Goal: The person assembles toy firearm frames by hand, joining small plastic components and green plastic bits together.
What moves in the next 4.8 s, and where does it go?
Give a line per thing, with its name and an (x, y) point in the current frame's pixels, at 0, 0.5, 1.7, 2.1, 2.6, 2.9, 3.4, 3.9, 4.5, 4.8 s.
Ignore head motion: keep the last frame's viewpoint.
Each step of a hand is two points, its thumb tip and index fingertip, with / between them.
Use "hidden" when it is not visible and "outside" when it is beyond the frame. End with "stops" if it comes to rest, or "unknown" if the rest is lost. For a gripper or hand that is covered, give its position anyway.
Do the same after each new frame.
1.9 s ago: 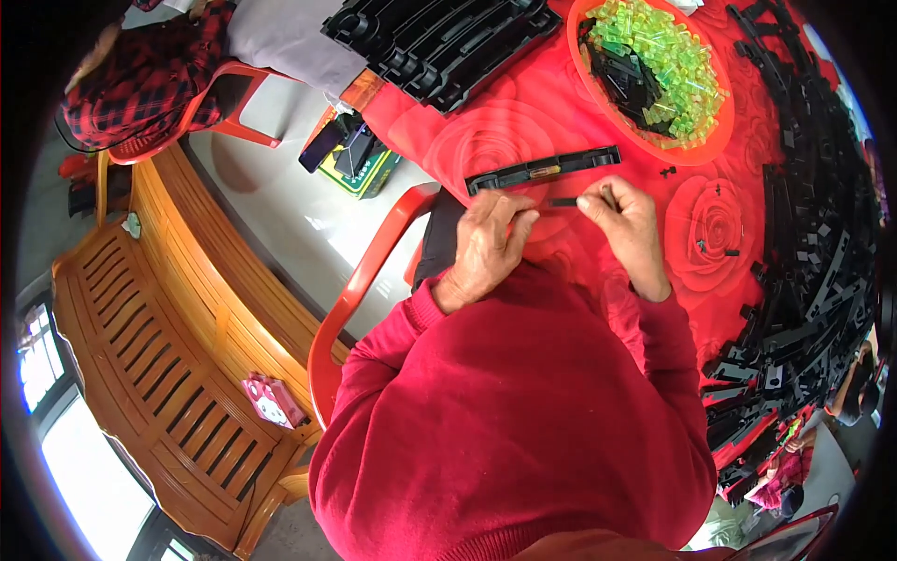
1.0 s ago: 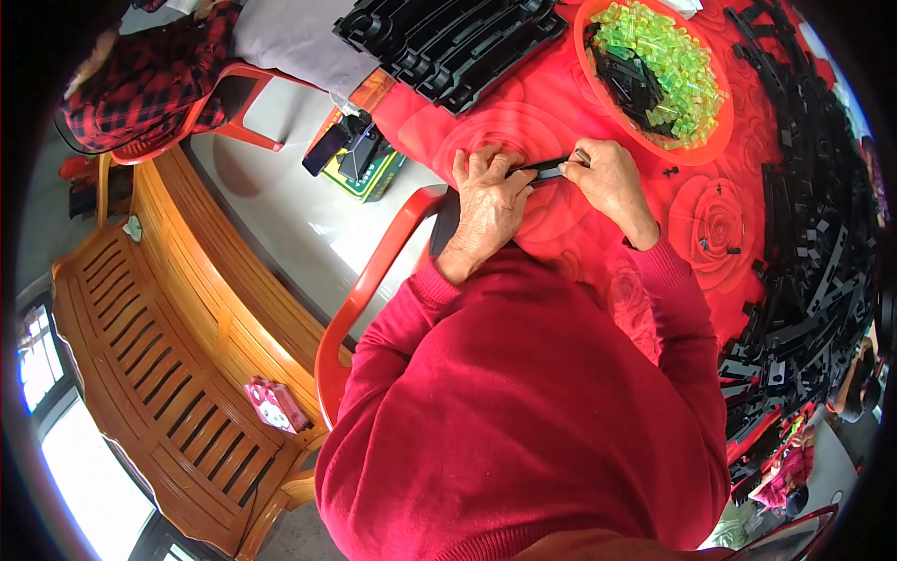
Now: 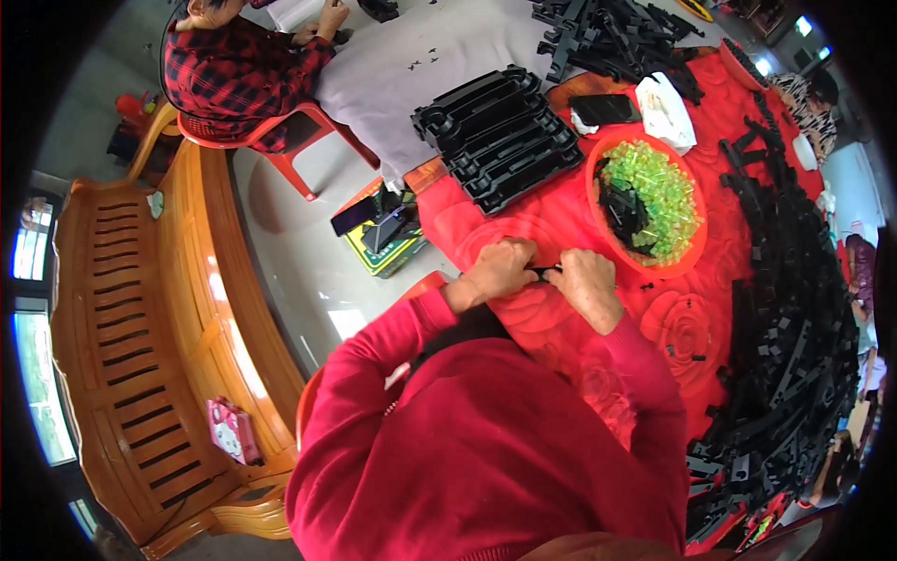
long black plastic frame: (540, 272) (545, 270) (557, 277) (556, 275) (556, 276) (556, 279) (556, 277) (551, 283) stops
thin metal tool: (570, 268) (568, 267) (576, 286) (565, 292) hidden hidden hidden hidden hidden hidden
left hand: (533, 277)/(527, 261) (544, 278)/(539, 260) (543, 281)/(537, 266) (543, 283)/(539, 266) (541, 282)/(536, 268) (541, 285)/(535, 270) (541, 282)/(536, 267) (535, 284)/(532, 262) (548, 299)/(546, 287) (551, 300)/(550, 289)
right hand: (550, 276)/(566, 270) (558, 271)/(574, 272) (565, 284)/(574, 283) (560, 292)/(560, 280) (556, 300)/(554, 284) (556, 302)/(555, 286) (563, 291)/(566, 280) (558, 297)/(562, 288) (562, 301)/(566, 283) (562, 303)/(567, 283)

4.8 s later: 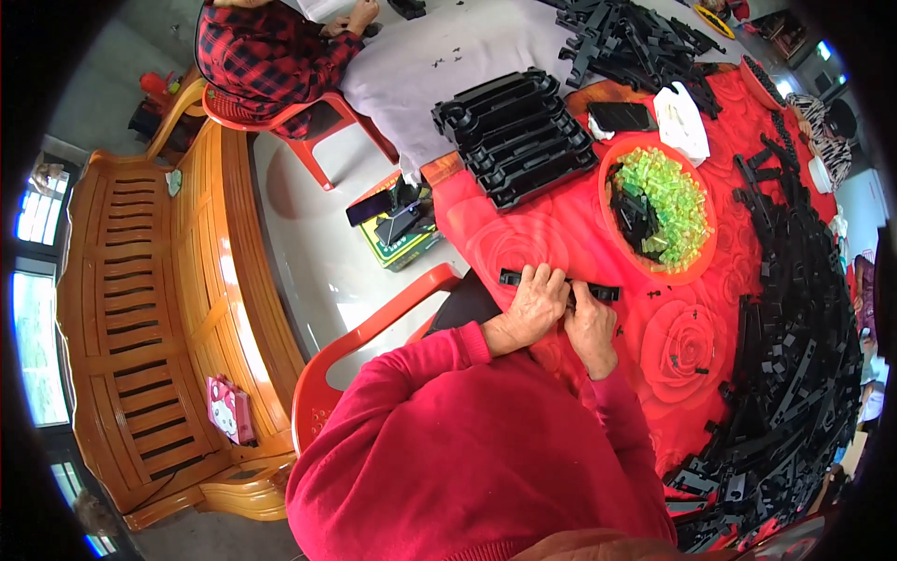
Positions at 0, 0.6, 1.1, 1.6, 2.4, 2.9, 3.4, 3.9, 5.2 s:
thin metal tool: hidden (582, 307) (582, 318) (590, 317) (582, 319) (577, 320) (627, 312) (586, 308) (574, 297)
left hand: (556, 301)/(556, 290) (553, 303)/(554, 289) (549, 311)/(553, 297) (544, 308)/(551, 289) (544, 304)/(554, 286) (544, 307)/(552, 291) (543, 298)/(545, 291) (541, 305)/(545, 296) (532, 296)/(532, 281)
right hand: (567, 305)/(573, 285) (569, 303)/(575, 290) (569, 309)/(577, 293) (579, 311)/(579, 296) (567, 313)/(565, 291) (569, 314)/(570, 293) (614, 306)/(608, 300) (574, 302)/(573, 294) (564, 295)/(569, 298)

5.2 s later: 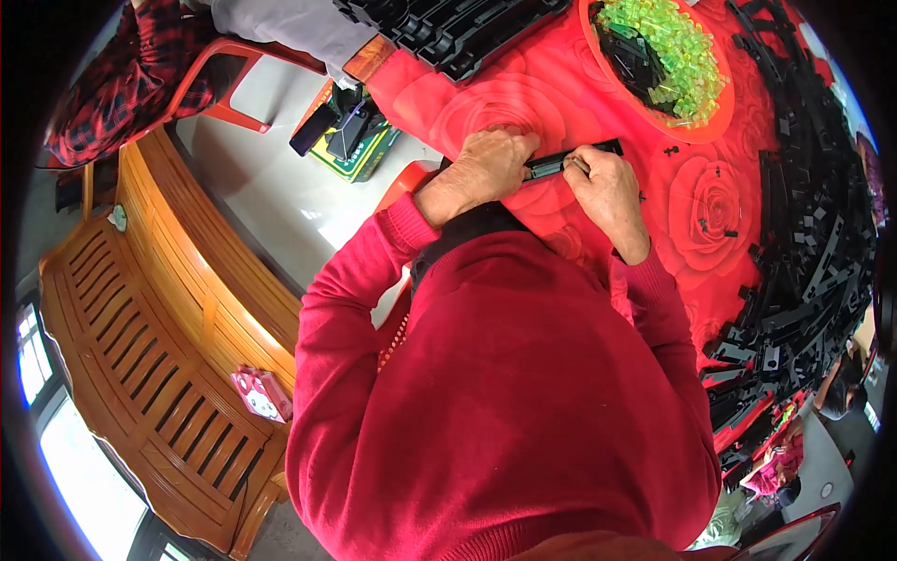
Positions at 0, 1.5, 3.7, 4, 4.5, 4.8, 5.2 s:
thin metal tool: (579, 164) (572, 153) (642, 165) (618, 151) (586, 163) (595, 165) (610, 166)
left hand: (528, 171)/(523, 153) (524, 167)/(525, 150) (540, 185)/(548, 164) (549, 180)/(551, 169) (554, 180)/(556, 162) stops
right hand: (567, 164)/(573, 165) (559, 153)/(573, 156) (638, 147)/(623, 142) (630, 141)/(613, 137) (602, 154)/(598, 152) (605, 167)/(601, 159) (632, 169)/(623, 152)

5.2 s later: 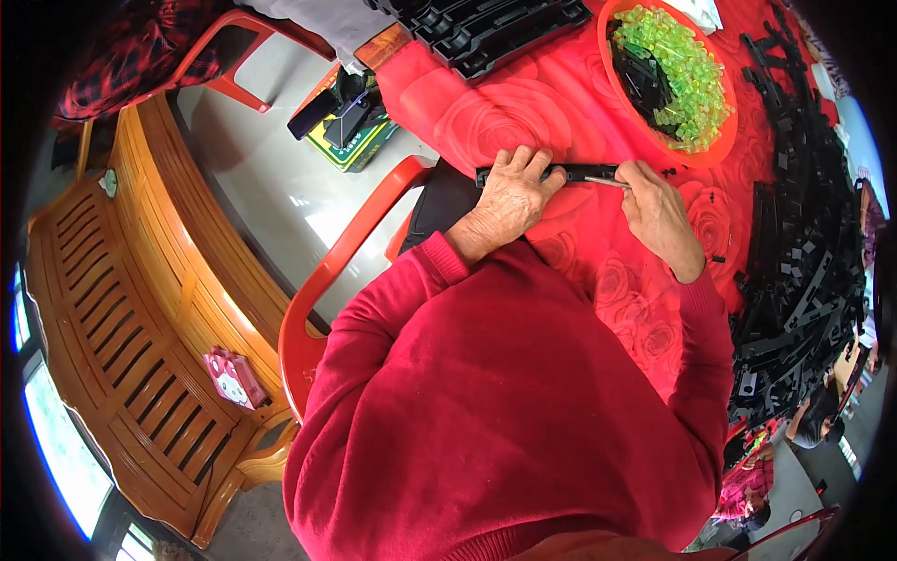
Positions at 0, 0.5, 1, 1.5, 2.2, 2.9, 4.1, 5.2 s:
thin metal tool: (607, 181) (597, 173) (599, 175) (594, 179) (589, 176) (590, 179) (586, 175) hidden
right hand: (628, 186)/(621, 169) (597, 174)/(609, 169) (596, 173)/(612, 171) (594, 175)/(610, 170) (593, 171)/(607, 168) (596, 172)/(616, 173) (592, 169)/(613, 172) (582, 172)/(597, 170)

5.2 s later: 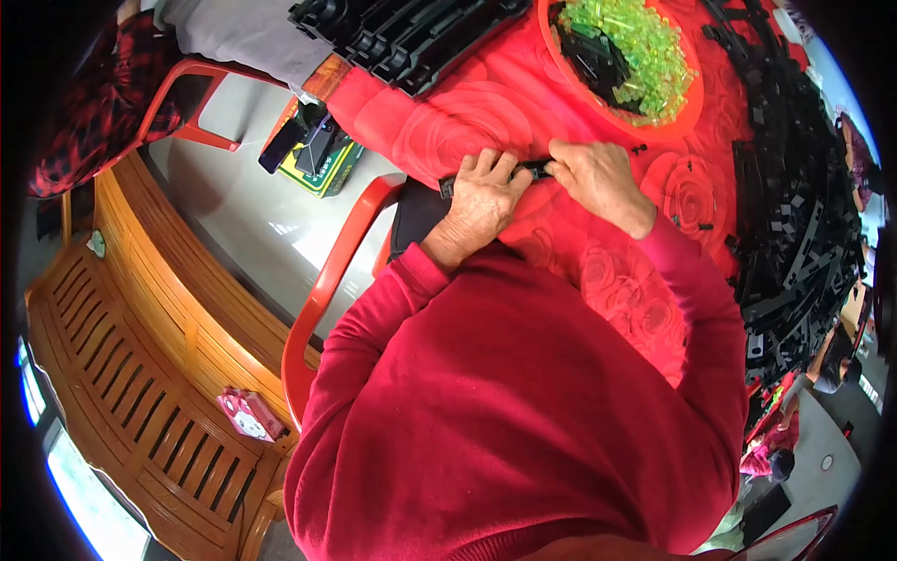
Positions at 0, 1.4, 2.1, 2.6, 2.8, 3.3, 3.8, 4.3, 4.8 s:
long black plastic frame: (524, 173) (531, 171) (525, 163) (512, 165) (514, 162) outside outside outside outside
thin metal tool: hidden (551, 175) (610, 198) (581, 202) (580, 198) (572, 198) (567, 199) (560, 191) hidden
left hand: (516, 189)/(521, 176) (527, 190)/(526, 177) (519, 180)/(524, 165) (510, 184)/(524, 170) (512, 179)/(526, 165) (408, 4)/outside outside outside outside
right hand: (550, 163)/(565, 158) (560, 172)/(575, 167) (614, 201)/(608, 215) (588, 203)/(590, 219) (589, 201)/(591, 217) (582, 201)/(583, 215) (576, 203)/(578, 216) (564, 202)/(563, 193) (702, 247)/(710, 243)

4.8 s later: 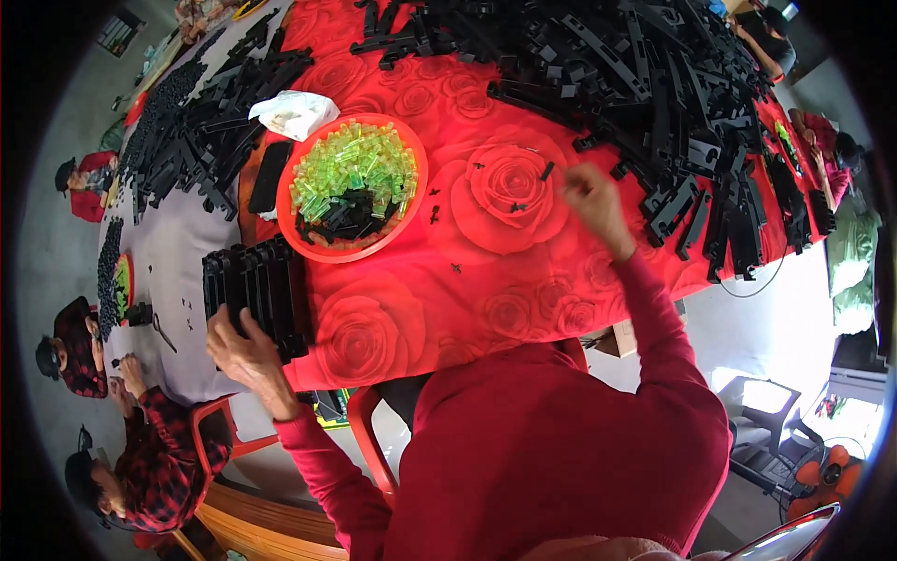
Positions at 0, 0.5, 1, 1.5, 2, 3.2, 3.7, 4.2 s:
long black plastic frame: hidden (627, 133) (454, 294) (419, 296) (416, 293) (412, 300) (410, 300) (417, 291)
left hand: (241, 311)/(220, 306) (393, 325)/(389, 320) (437, 329)/(414, 298) (400, 322)/(383, 302) (400, 328)/(377, 310) (394, 334)/(383, 325) (400, 345)/(389, 335) (418, 321)/(405, 308)
right hand: (564, 187)/(566, 176) (628, 151)/(637, 133) (472, 304)/(462, 288) (450, 255)/(451, 253) (441, 116)/(437, 125) (363, 182)/(361, 160) (371, 186)/(374, 169) (429, 281)/(431, 275)

